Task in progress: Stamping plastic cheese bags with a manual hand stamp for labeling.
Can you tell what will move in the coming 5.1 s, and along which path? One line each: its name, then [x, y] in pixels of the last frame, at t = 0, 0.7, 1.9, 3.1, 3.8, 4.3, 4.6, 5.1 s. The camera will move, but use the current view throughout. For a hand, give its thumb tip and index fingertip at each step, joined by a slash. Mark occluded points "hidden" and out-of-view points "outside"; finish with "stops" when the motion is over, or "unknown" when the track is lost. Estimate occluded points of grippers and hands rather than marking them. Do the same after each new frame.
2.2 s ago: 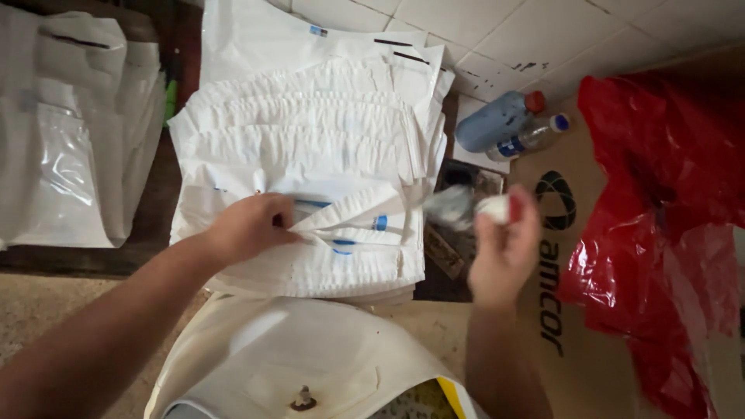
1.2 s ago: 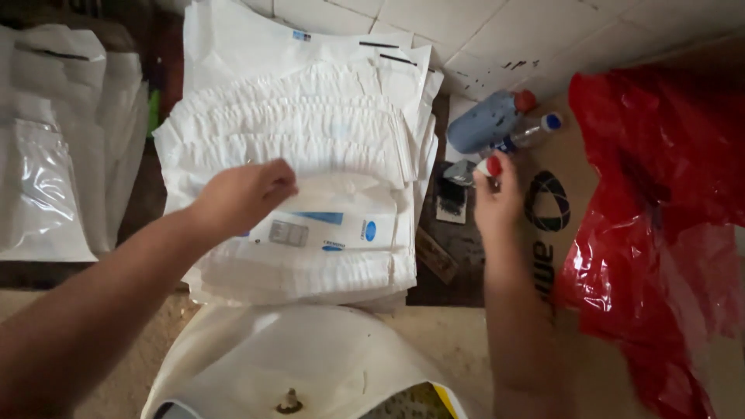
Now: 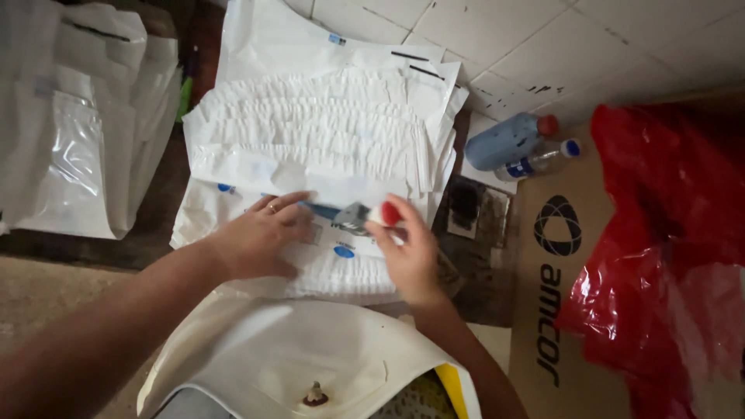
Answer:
hand stamp with red-capped white handle: [368, 216] [392, 261] [422, 252] [353, 233] [417, 264] [371, 224] [407, 217] [375, 247]
bunch of white plastic cheese bags with blue print: [309, 221] [316, 220] [307, 222] [308, 226] [313, 224] [317, 225] [316, 215] [316, 207]
left hand: [294, 273]/[308, 241] [301, 227]/[304, 220] [293, 277]/[315, 246] [295, 266]/[304, 253] [299, 235]/[302, 235] [304, 273]/[312, 272] [298, 251]/[309, 239] [301, 220]/[307, 219]
right hand: [367, 224]/[390, 197] [398, 275]/[429, 242] [442, 259]/[463, 236] [353, 242]/[367, 213] [430, 276]/[458, 243] [360, 233]/[375, 207] [418, 224]/[443, 194] [370, 259]/[390, 231]

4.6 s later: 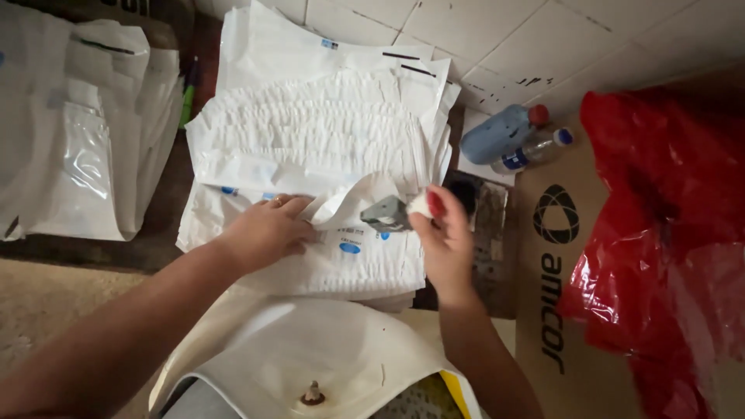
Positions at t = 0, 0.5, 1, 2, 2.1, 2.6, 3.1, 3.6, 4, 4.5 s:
hand stamp with red-capped white handle: [402, 211] [373, 241] [383, 210] [384, 260] [398, 257] [373, 219] [429, 227] [375, 221] [499, 183] [482, 186]
bunch of white plastic cheese bags with blue print: [317, 215] [316, 206] [316, 215] [314, 214] [313, 214] [314, 219] [316, 212] [316, 178] [329, 162] [327, 174]
left hand: [300, 251]/[310, 238] [301, 219]/[307, 218] [303, 252]/[308, 240] [304, 230]/[307, 229] [302, 226]/[305, 228] [309, 266]/[319, 261] [307, 237]/[309, 234] [308, 178]/[307, 175] [318, 123]/[313, 122] [338, 159]/[332, 124]
right hand: [413, 216]/[436, 186] [368, 254]/[386, 225] [392, 210]/[411, 185] [392, 273]/[414, 242] [405, 270]/[432, 237] [366, 220]/[379, 195] [449, 232]/[470, 204] [368, 226]/[379, 201] [509, 190]/[538, 171] [484, 192]/[501, 174]

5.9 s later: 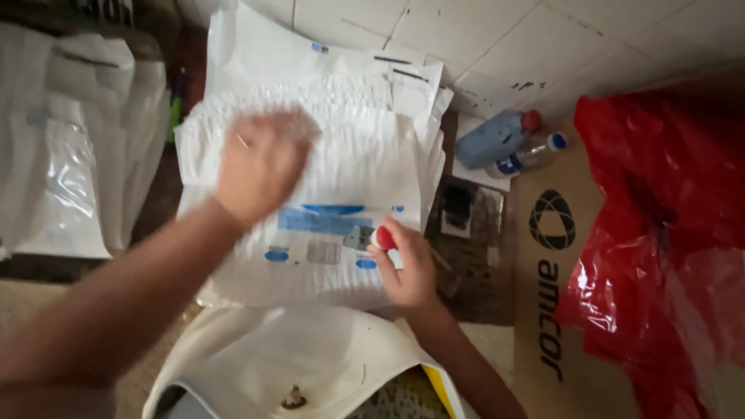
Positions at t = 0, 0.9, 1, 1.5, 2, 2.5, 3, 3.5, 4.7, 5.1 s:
hand stamp with red-capped white handle: [371, 237] [390, 257] [375, 251] [419, 232] [362, 256] [436, 246] [357, 266] [444, 252] [411, 283] [354, 237]
bunch of white plastic cheese bags with blue print: [309, 192] [316, 203] [311, 196] [306, 238] [304, 218] [307, 237] [304, 221] [307, 228] [304, 210] [283, 219]
left hand: [311, 140]/[301, 132] [294, 201]/[293, 205] [278, 171]/[277, 164] [298, 263]/[302, 256] [288, 189]/[273, 166] [289, 251]/[297, 249] [302, 234]/[311, 208] [262, 288]/[285, 254] [248, 172]/[251, 175] [284, 282]/[321, 263]
right hand: [368, 248]/[384, 220] [400, 269]/[422, 237] [374, 260]/[390, 233] [430, 239]/[456, 208] [354, 264]/[367, 239] [448, 251]/[477, 223] [353, 274]/[363, 251] [456, 260]/[489, 233] [422, 294]/[437, 263] [350, 244]/[361, 224]

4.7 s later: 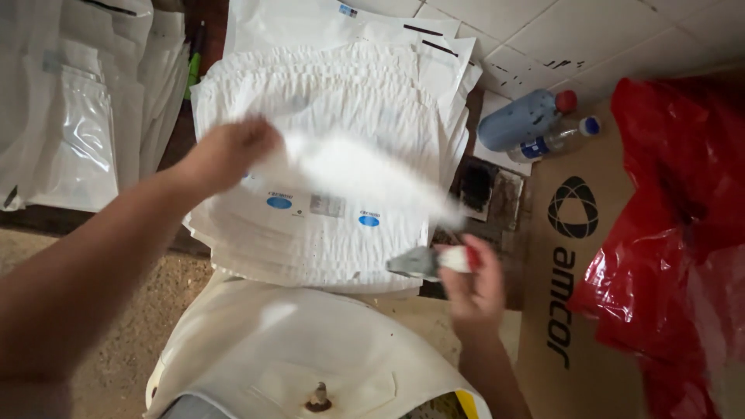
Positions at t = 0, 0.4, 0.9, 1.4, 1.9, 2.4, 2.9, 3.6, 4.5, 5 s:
hand stamp with red-capped white handle: [433, 261] [377, 211] [431, 194] [446, 223] [445, 221] [420, 219] [383, 172] [516, 167] hidden hidden
bunch of white plastic cheese bags with blue print: [326, 180] [318, 183] [318, 183] [320, 185] [322, 186] [323, 176] [336, 143] [342, 160] [379, 202] [304, 157]
left hand: [273, 137]/[274, 141] [322, 246]/[358, 230] [301, 323]/[307, 309] [287, 205]/[285, 197] [295, 207]/[295, 204] [296, 166]/[293, 163] [302, 96]/[291, 97] [301, 214]/[321, 177] [352, 204]/[353, 198] [313, 149]/[314, 148]
right hand: [444, 272]/[461, 242] [373, 218]/[386, 197] [446, 194]/[469, 172] [462, 228]/[491, 203] [459, 230]/[491, 201] [427, 229]/[456, 197] [379, 176]/[393, 151] [519, 172]/[552, 153] unknown

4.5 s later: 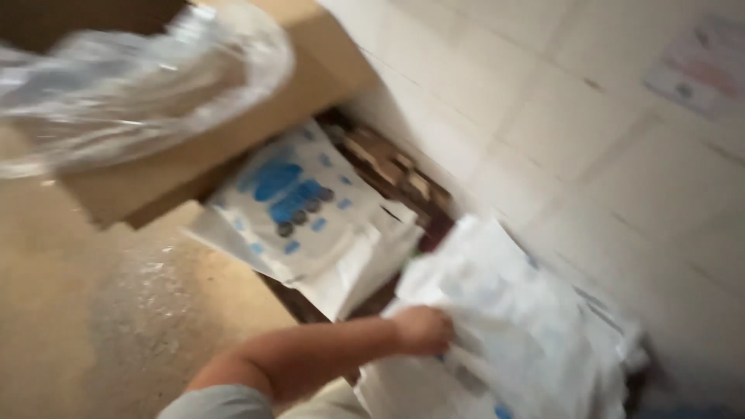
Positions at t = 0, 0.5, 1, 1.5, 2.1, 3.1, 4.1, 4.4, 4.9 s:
hand stamp with red-capped white handle: hidden hidden hidden [511, 322] [499, 320] [625, 377] [621, 364] [521, 331] [542, 325]
bunch of white plastic cheese bags with blue print: [477, 355] [441, 298] [438, 307] [492, 301] [492, 301] [520, 303] [544, 289] [525, 291] [499, 294]
left hand: [441, 348]/[443, 342] [431, 290]/[429, 289] [422, 302]/[438, 258] [410, 314]/[432, 293] [422, 327]/[446, 314] [441, 299]/[441, 299] [447, 308]/[465, 273] [435, 318]/[467, 296] [430, 319]/[445, 312]

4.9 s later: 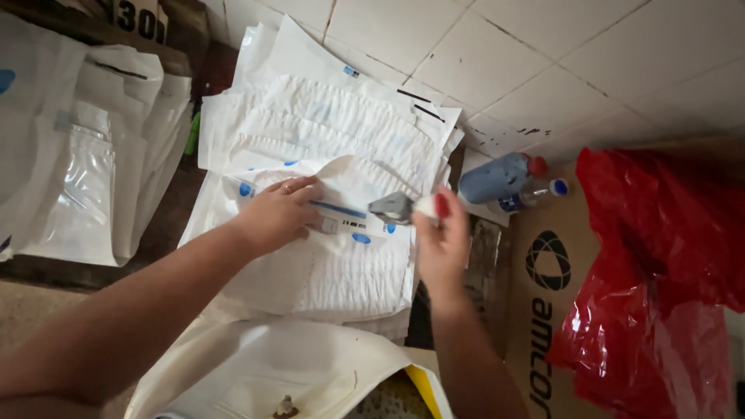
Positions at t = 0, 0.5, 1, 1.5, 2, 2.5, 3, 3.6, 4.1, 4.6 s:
hand stamp with red-capped white handle: [407, 207] [387, 237] [399, 211] [387, 250] [404, 220] [411, 253] [369, 238] [402, 252] [399, 253] [400, 267]
bunch of white plastic cheese bags with blue print: [326, 207] [324, 201] [323, 209] [328, 209] [324, 213] [324, 213] [323, 206] [322, 203] [319, 203] [315, 226]
left hand: [303, 233]/[317, 221] [312, 207]/[319, 204] [309, 247]/[323, 234] [322, 213]/[324, 207] [303, 256]/[321, 241] [308, 249]/[319, 234] [322, 210]/[321, 206] [323, 210]/[320, 206] [308, 189]/[305, 179] [316, 264]/[340, 231]
right hand: [412, 214]/[441, 188] [395, 245]/[417, 217] [406, 217]/[429, 192] [397, 258]/[417, 227] [414, 226]/[438, 201] [425, 262]/[451, 232] [370, 245]/[386, 220] [421, 240]/[415, 219] [417, 247]/[405, 219] [418, 256]/[408, 229]

